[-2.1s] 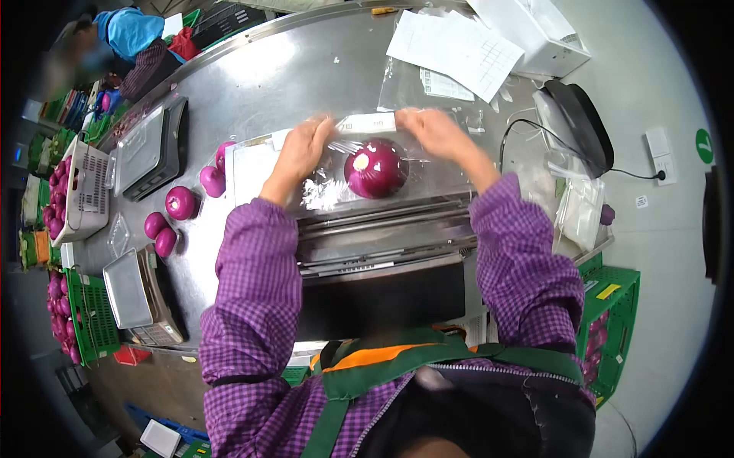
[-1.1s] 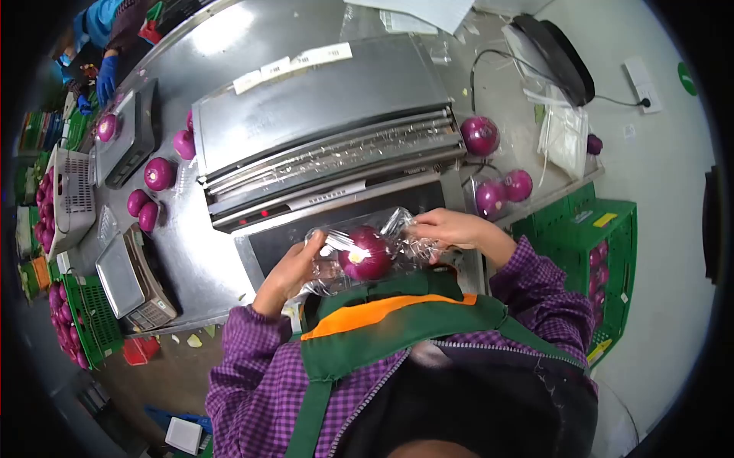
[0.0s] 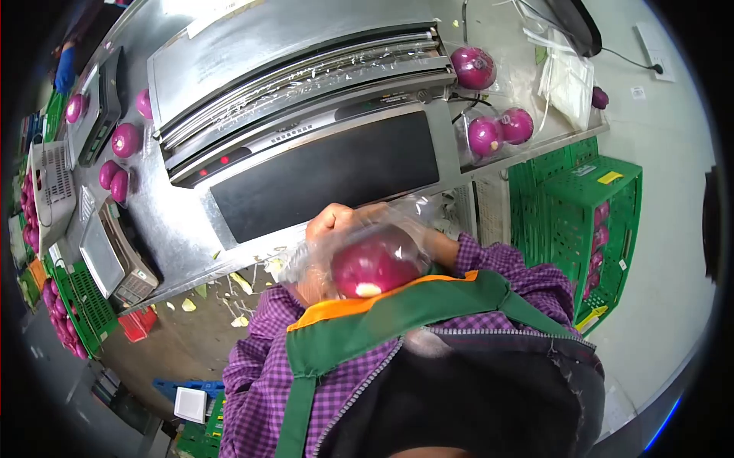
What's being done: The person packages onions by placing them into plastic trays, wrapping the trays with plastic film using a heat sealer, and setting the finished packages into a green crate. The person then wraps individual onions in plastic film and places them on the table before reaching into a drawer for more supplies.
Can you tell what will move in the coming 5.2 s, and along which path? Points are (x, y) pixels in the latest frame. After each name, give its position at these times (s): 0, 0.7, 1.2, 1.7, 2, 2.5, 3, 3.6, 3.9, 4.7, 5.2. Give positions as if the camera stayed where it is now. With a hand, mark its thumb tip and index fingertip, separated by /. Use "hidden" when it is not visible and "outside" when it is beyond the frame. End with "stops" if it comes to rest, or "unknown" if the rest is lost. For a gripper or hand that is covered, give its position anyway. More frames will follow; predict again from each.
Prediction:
dark red onion in clear tray: (374, 261) (450, 162) (457, 9) (449, 17) stops
clear tray with two onions: (145, 103) (145, 103) (145, 103) (145, 103) (145, 103) (152, 88) (117, 50) (276, 15) (280, 11) (280, 11) (283, 22)
clear plastic wrapping film: (304, 89) (304, 89) (304, 89) (304, 89) (304, 89) (304, 89) (304, 89) (304, 89) (304, 89) (254, 11) (303, 54)
left hand: (349, 223)/(360, 217) (392, 173)/(396, 146) (400, 135)/(398, 123) (160, 165)/(163, 155) (145, 139)/(150, 137) (158, 115)/(152, 113) (116, 86)/(106, 79) (240, 66)/(235, 42) (210, 95)/(212, 80) (56, 115)/(64, 123) (216, 14)/(247, 19)
right hand: (368, 235)/(357, 220) (508, 144)/(476, 132) (492, 6)/(478, 15) (491, 4)/(486, 5) outside (156, 57)/(172, 51) (133, 29)/(152, 7) outside (396, 30)/(415, 35) unknown

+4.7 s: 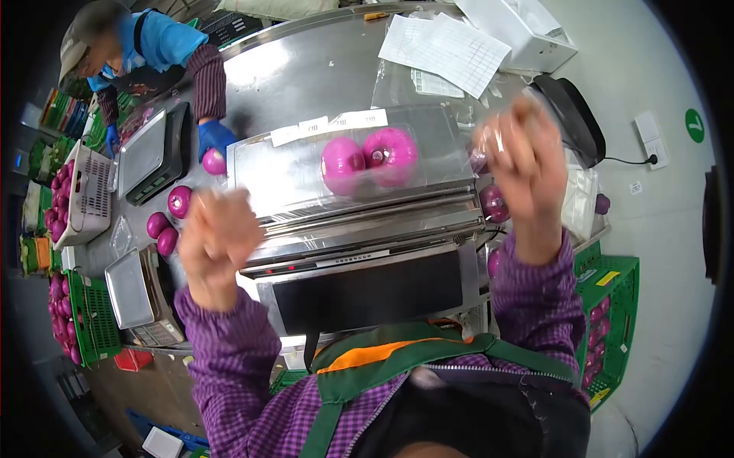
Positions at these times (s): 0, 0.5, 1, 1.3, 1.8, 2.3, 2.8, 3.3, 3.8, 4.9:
clear tray with two onions: (367, 161) (369, 174) (386, 280) (388, 316) (384, 328) (387, 348) (430, 364) (556, 320) (581, 401) (566, 396)
clear plastic wrapping film: (367, 183) (371, 194) (381, 253) (361, 220) stops
left hand: (199, 212)/(208, 225) (313, 144)/(334, 154) (337, 248)/(353, 267) (338, 295)/(359, 310) (303, 339)/(310, 355) (378, 333)/(384, 318) (422, 355)/(424, 330) (545, 330)/(542, 305) (529, 324)/(521, 318) (512, 321)/(502, 312)
right hand: (537, 124)/(508, 105) (412, 136)/(399, 146) (426, 246)/(419, 270) (430, 286)/(422, 303) (469, 292)/(462, 302) (394, 343)/(382, 340) (433, 342)/(421, 338) (565, 320)/(563, 302) (603, 404)/(595, 399) (585, 393)/(579, 396)

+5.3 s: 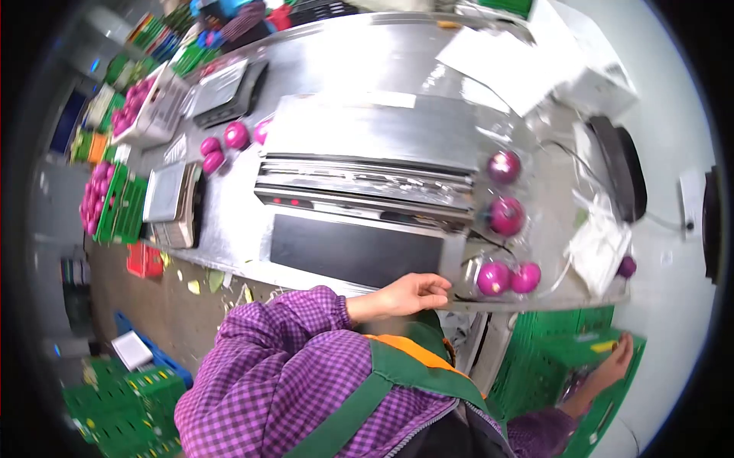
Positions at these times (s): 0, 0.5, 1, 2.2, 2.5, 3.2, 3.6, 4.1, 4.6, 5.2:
bright purple onion in clear tray: (263, 132) (263, 132) (268, 138) (388, 131) (391, 131) (380, 134) (380, 134) (380, 134) (380, 134) (352, 230)
clear plastic wrapping film: (367, 185) (367, 185) (367, 185) (367, 185) (367, 185) (367, 185) (368, 188) (366, 206) (386, 141) (370, 214)
left hand: (443, 299)/(449, 288) (245, 177)/(249, 173) (269, 161)/(266, 158) (354, 107)/(363, 99) (341, 142)/(345, 122) (320, 136)/(322, 122) (295, 178)/(288, 171) (276, 200)/(294, 195) (354, 87)/(358, 91) (315, 173)/(333, 196)
right hand: (625, 342)/(627, 334) (299, 136)/(297, 134) (261, 142)/(253, 123) (357, 130)/(398, 105) (365, 120)/(407, 115) (397, 126)/(404, 128) (440, 194)/(454, 196) (428, 183)/(421, 178) (417, 89)/(418, 92) (405, 191)/(397, 213)

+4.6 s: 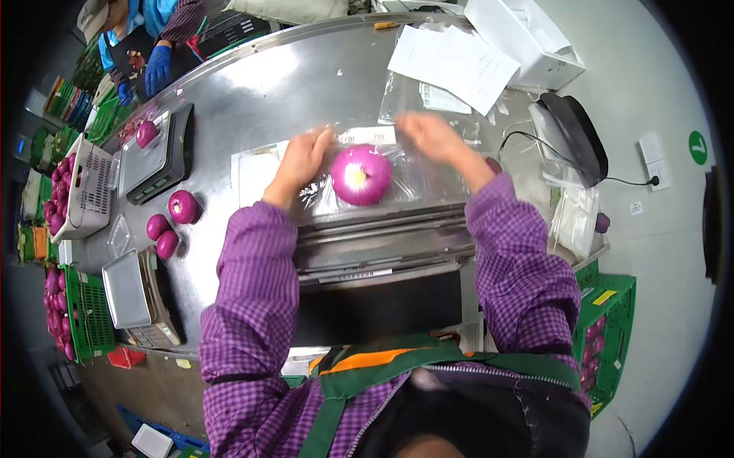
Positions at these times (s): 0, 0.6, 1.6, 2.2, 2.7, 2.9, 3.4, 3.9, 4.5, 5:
bright purple onion in clear tray: (361, 175) (373, 295) (377, 331) (384, 342) (398, 375) (402, 383) (416, 358) (550, 274) (553, 257) (553, 257)
clear plastic wrapping film: (361, 177) (378, 268) (360, 226) stops
left hand: (331, 133)/(330, 134) (330, 262)/(352, 276) (311, 327)/(323, 329) (363, 346)/(365, 347) (411, 341)/(416, 342) (363, 372)/(395, 349) (388, 349)/(401, 336) (508, 319)/(503, 306) (469, 318)/(467, 310) (283, 293)/(285, 279)
right hand: (405, 123)/(400, 123) (441, 258)/(427, 273) (450, 326)/(438, 325) (438, 330)/(435, 336) (404, 356)/(394, 354) (419, 393)/(407, 363) (483, 339)/(461, 327) (583, 257)/(569, 255) (568, 246)/(567, 246) (579, 221)/(573, 216)

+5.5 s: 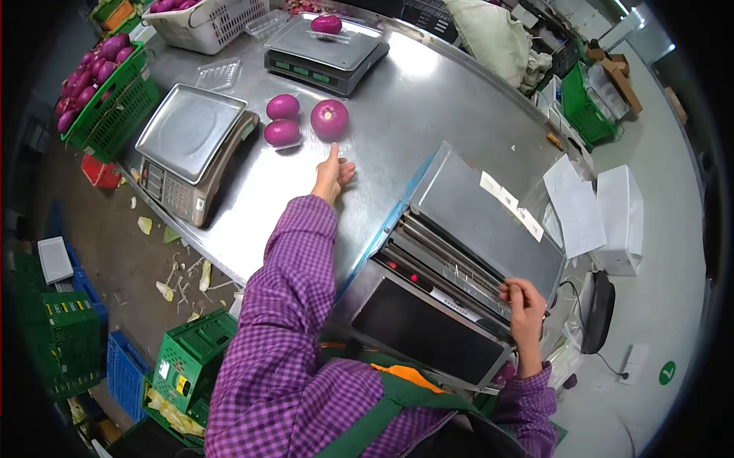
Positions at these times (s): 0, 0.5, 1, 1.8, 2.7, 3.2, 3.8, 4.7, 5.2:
large purple onion: (329, 119) (330, 168) (319, 192) (550, 276) (526, 316) (520, 332) (514, 343) (505, 344) (503, 348)
clear plastic tray: (330, 134) (328, 193) (319, 218) (520, 259) stops
left hand: (337, 148)/(345, 160) (317, 205)/(322, 213) (296, 221)/(297, 221) (527, 255)/(525, 230) (524, 309)/(525, 295) (525, 323)/(526, 319) (523, 328)/(518, 329) (515, 322)/(512, 334) (513, 326)/(510, 335)
right hand: (514, 286)/(507, 284) (343, 193)/(337, 155) (328, 213)/(311, 166) (542, 288)/(569, 270) (545, 333)/(551, 328) (564, 333)/(563, 329) (536, 354)/(542, 345) (534, 364)/(538, 355) (530, 361)/(534, 354)

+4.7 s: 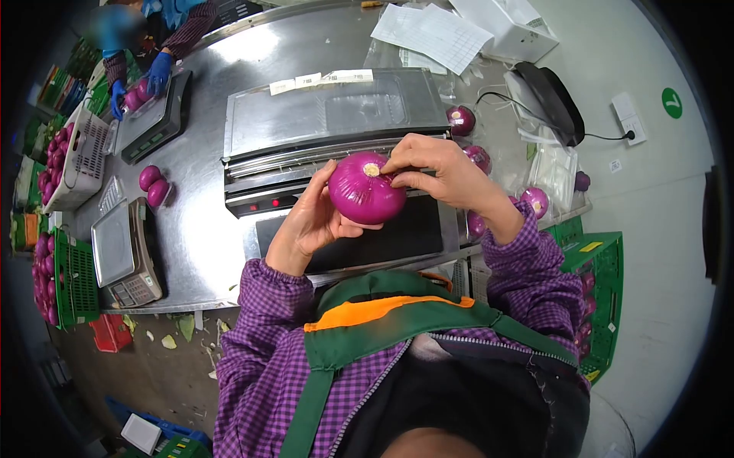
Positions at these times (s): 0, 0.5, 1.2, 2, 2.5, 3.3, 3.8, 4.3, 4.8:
large purple onion: (367, 188) (373, 193) (372, 194) (388, 213) (348, 140) (354, 99) (355, 94) (365, 96) (365, 100)
left hand: (328, 160)/(368, 173) (335, 165)/(372, 176) (335, 166)/(373, 179) (357, 179)/(389, 194) (346, 140)/(345, 119) (355, 105)/(335, 75) (364, 118)/(337, 74) (376, 116)/(344, 78) (352, 103)/(328, 79)
right hand: (399, 180)/(389, 167) (398, 181)/(393, 171) (401, 178)/(396, 170) (421, 177)/(419, 181) (469, 333)/(470, 329) (450, 277)/(453, 280) (374, 98)/(374, 86) (386, 90)/(387, 86) (421, 91)/(421, 92)

